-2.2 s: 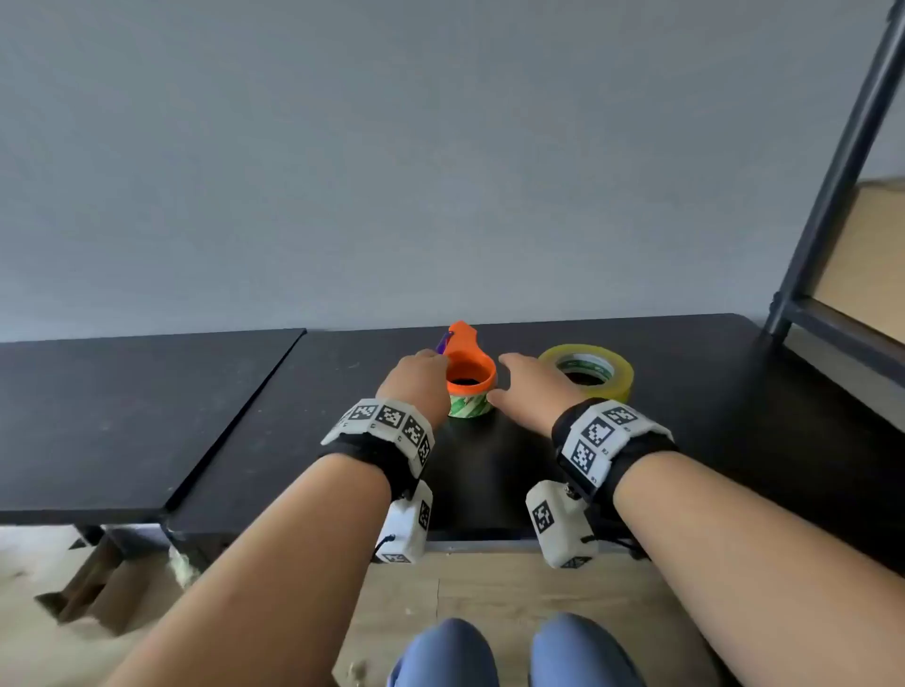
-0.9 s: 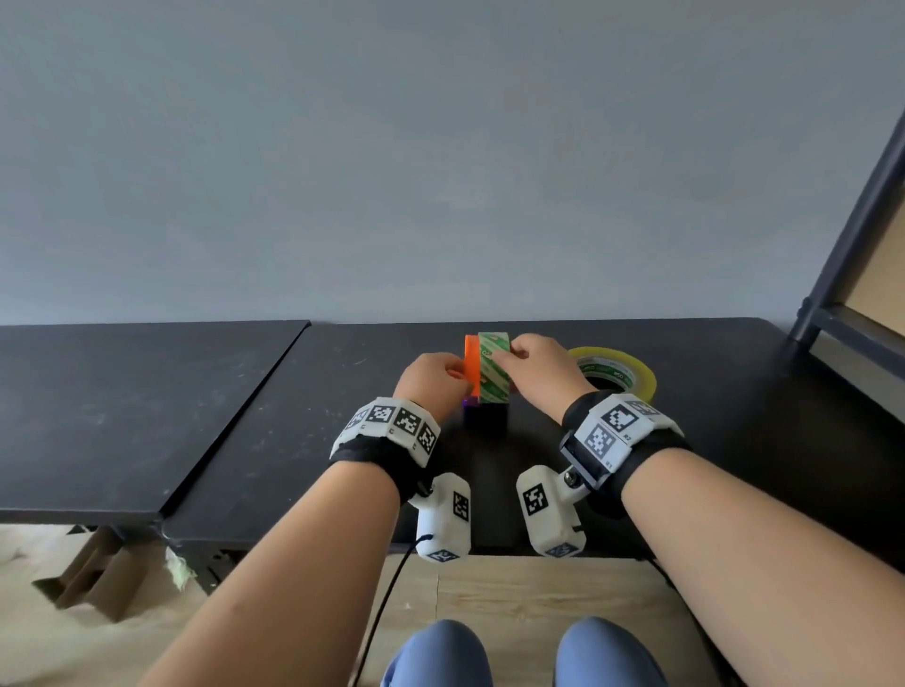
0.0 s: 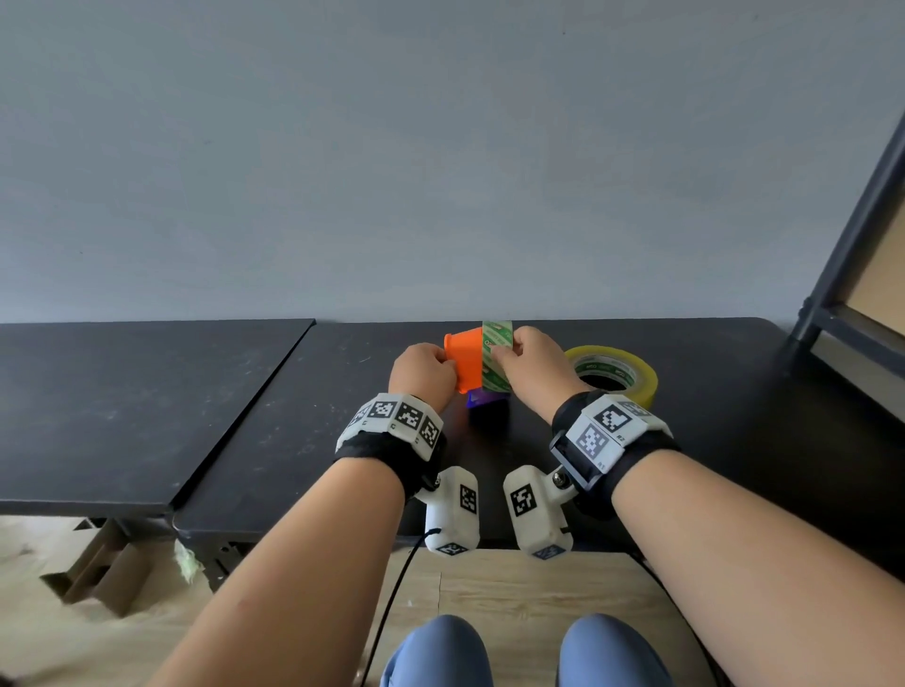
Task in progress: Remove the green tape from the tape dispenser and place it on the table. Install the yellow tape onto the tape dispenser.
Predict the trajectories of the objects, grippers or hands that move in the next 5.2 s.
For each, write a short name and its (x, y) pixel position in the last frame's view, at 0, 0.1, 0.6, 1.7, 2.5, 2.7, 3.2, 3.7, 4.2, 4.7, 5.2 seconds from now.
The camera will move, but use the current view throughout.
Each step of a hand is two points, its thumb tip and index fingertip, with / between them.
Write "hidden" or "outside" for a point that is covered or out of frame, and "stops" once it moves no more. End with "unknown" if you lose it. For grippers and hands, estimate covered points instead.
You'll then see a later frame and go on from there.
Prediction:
orange and purple tape dispenser: (468, 364) (466, 361) (446, 360) (445, 378) (445, 378) (445, 378) (462, 383) (453, 375) (464, 369) (455, 372) (455, 372)
green patterned tape roll: (496, 356) (500, 353) (512, 339) (650, 329) (715, 419) (749, 406) stops
yellow tape roll: (611, 375) (611, 375) (611, 375) (611, 375) (611, 375) (611, 375) (611, 375) (611, 375) (611, 375) (602, 384) (596, 396)
left hand: (449, 367)/(459, 382) (443, 367)/(452, 378) (416, 375)/(428, 376) (552, 357)/(554, 331) (606, 369)/(611, 336) (560, 359)/(566, 332) (438, 369)/(445, 347) (444, 370)/(430, 360) (453, 371)/(444, 359) (542, 376)/(540, 359) (565, 383)/(549, 395)
right hand: (497, 343)/(504, 354) (502, 338)/(506, 345) (521, 336)/(522, 327) (667, 343)/(652, 336) (722, 374)/(708, 352) (661, 352)/(644, 331) (527, 357)/(517, 339) (492, 364)/(475, 354) (522, 356)/(505, 333) (631, 371)/(630, 350) (632, 389)/(645, 384)

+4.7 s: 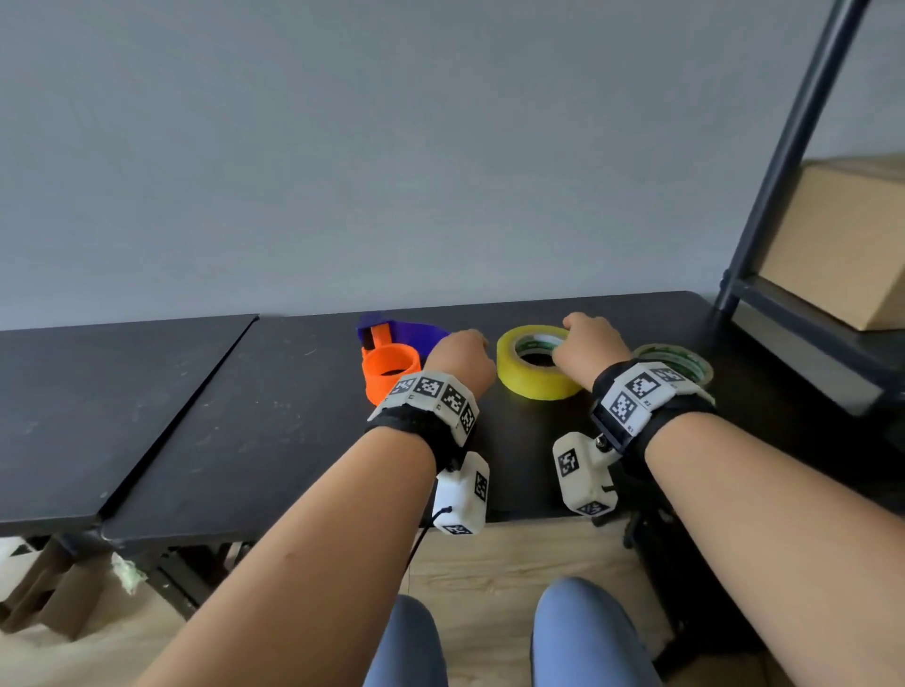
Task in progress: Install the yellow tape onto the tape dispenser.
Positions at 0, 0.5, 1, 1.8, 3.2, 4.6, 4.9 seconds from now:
orange and purple tape dispenser: (393, 357) (393, 357) (393, 357) (393, 357) (422, 321) (440, 363) (439, 359)
yellow tape roll: (539, 361) (534, 373) (462, 321) (390, 365) (422, 354) (453, 335) (453, 331)
left hand: (479, 358)/(479, 341) (501, 363)/(489, 375) (420, 332)/(419, 334) (347, 367)/(349, 378) (384, 329)/(391, 356) (440, 303)/(449, 326) (444, 303)/(449, 325)
right hand: (563, 347)/(564, 327) (565, 364)/(579, 359) (504, 317)/(510, 326) (413, 357)/(429, 362) (419, 359)/(422, 329) (462, 326)/(456, 329) (463, 330)/(456, 333)

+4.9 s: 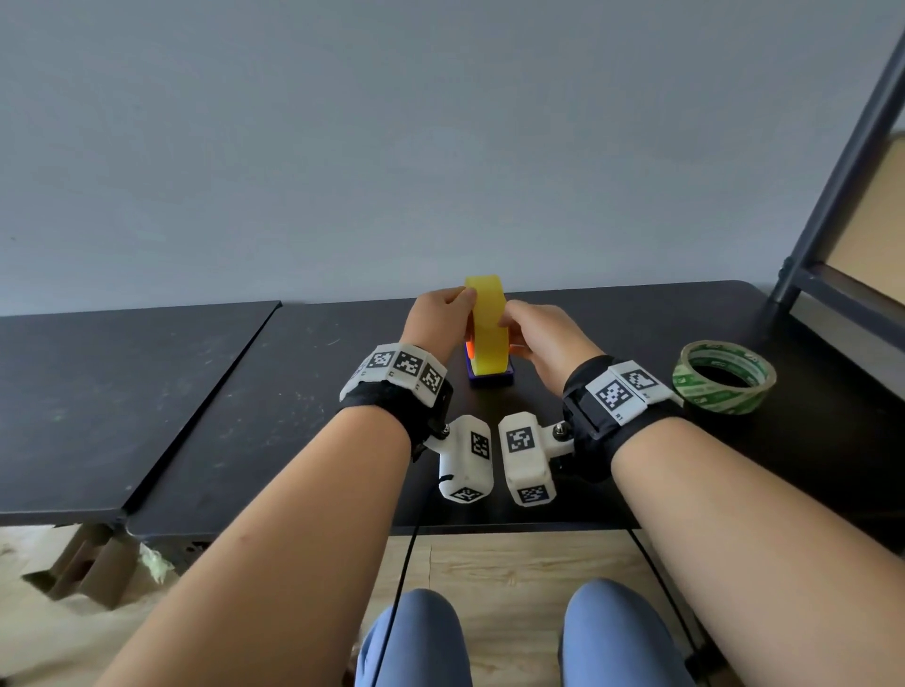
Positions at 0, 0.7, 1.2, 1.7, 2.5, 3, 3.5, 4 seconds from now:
left hand: (479, 294)/(483, 317) (490, 296)/(482, 317) (487, 328)/(486, 307) (479, 301)/(480, 321) (485, 295)/(471, 285) (489, 293)/(474, 285) (493, 315)/(499, 306) (493, 298)/(494, 303)
right hand: (499, 323)/(491, 327) (501, 329)/(494, 328) (501, 318)/(488, 327) (502, 330)/(497, 341) (501, 331)/(494, 330) (503, 324)/(493, 332) (508, 337)/(504, 343) (498, 317)/(487, 329)

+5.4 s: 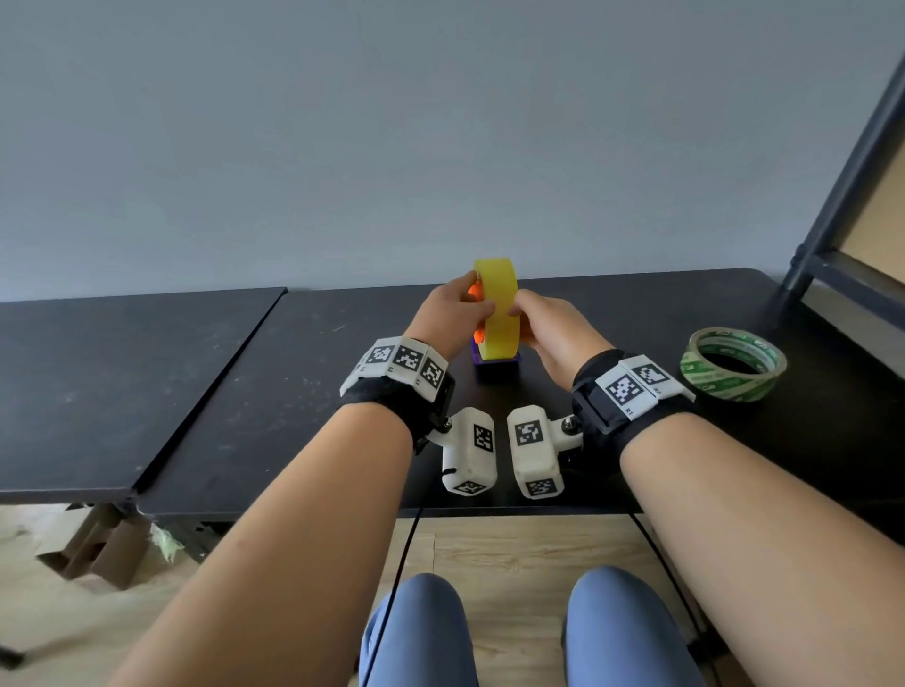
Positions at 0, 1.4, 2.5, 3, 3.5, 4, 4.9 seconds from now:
left hand: (491, 311)/(495, 286) (484, 276)/(486, 253) (493, 276)/(479, 255) (490, 276)/(476, 254) (487, 275)/(477, 259) (472, 274)/(471, 255) (497, 335)/(494, 299)
right hand: (508, 310)/(496, 319) (508, 303)/(500, 330) (511, 314)/(498, 326) (509, 312)/(500, 324) (500, 292)/(507, 320) (513, 306)/(515, 275) (511, 291)/(504, 300)

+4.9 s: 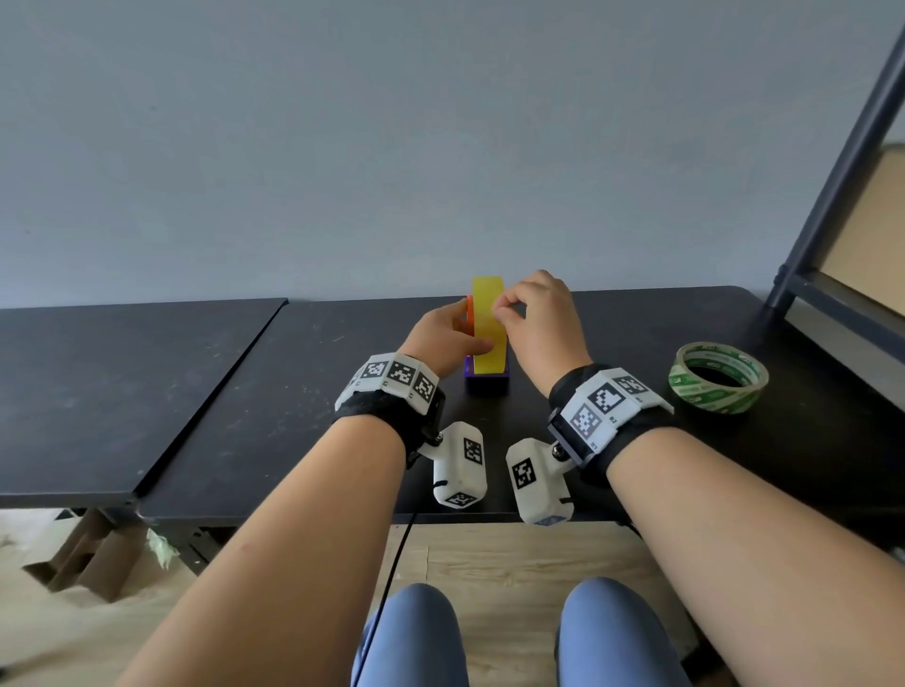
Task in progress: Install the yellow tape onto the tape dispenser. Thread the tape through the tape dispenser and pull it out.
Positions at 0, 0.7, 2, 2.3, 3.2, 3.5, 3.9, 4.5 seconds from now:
orange and purple tape dispenser: (471, 347) (473, 334) (456, 289) (471, 277) (469, 274) (483, 274) (499, 287) (500, 287)
left hand: (493, 346)/(491, 312) (502, 355)/(493, 338) (459, 321)/(469, 331) (458, 344)/(471, 340) (490, 335)/(486, 338) (496, 320)/(489, 334) (492, 307)/(487, 332) (500, 336)/(474, 307)
right hand: (506, 305)/(500, 313) (523, 280)/(517, 292) (496, 287)/(489, 290) (498, 279)/(493, 282) (499, 294)/(482, 279) (502, 279)/(495, 283) (528, 260)/(520, 263) (530, 263)/(529, 267)

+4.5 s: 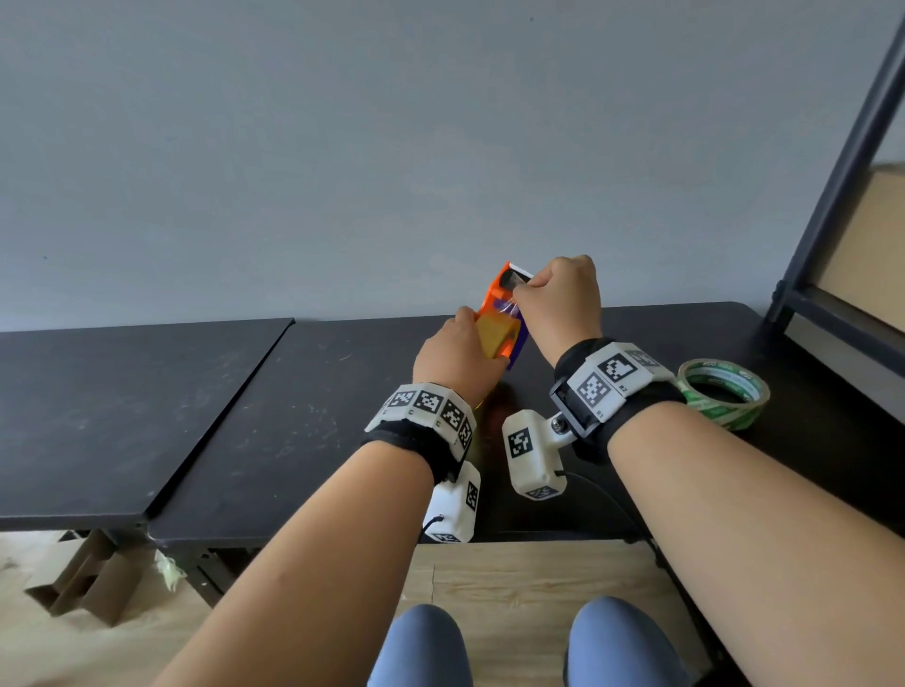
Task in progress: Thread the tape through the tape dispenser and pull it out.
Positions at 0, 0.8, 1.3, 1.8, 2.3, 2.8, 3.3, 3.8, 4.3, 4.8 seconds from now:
orange and purple tape dispenser: (502, 307) (518, 316) (509, 313) (515, 315) stops
yellow tape roll: (492, 337) (505, 340) (499, 336) (503, 336) (506, 338) stops
right hand: (531, 285)/(530, 289) (541, 284)/(544, 291) (514, 304)/(512, 319) (523, 308)/(530, 321) (547, 297)/(541, 292) (547, 299)/(558, 278) (543, 302)/(548, 298) (540, 287)/(553, 262) (539, 295)/(541, 305) (543, 285)/(546, 298)

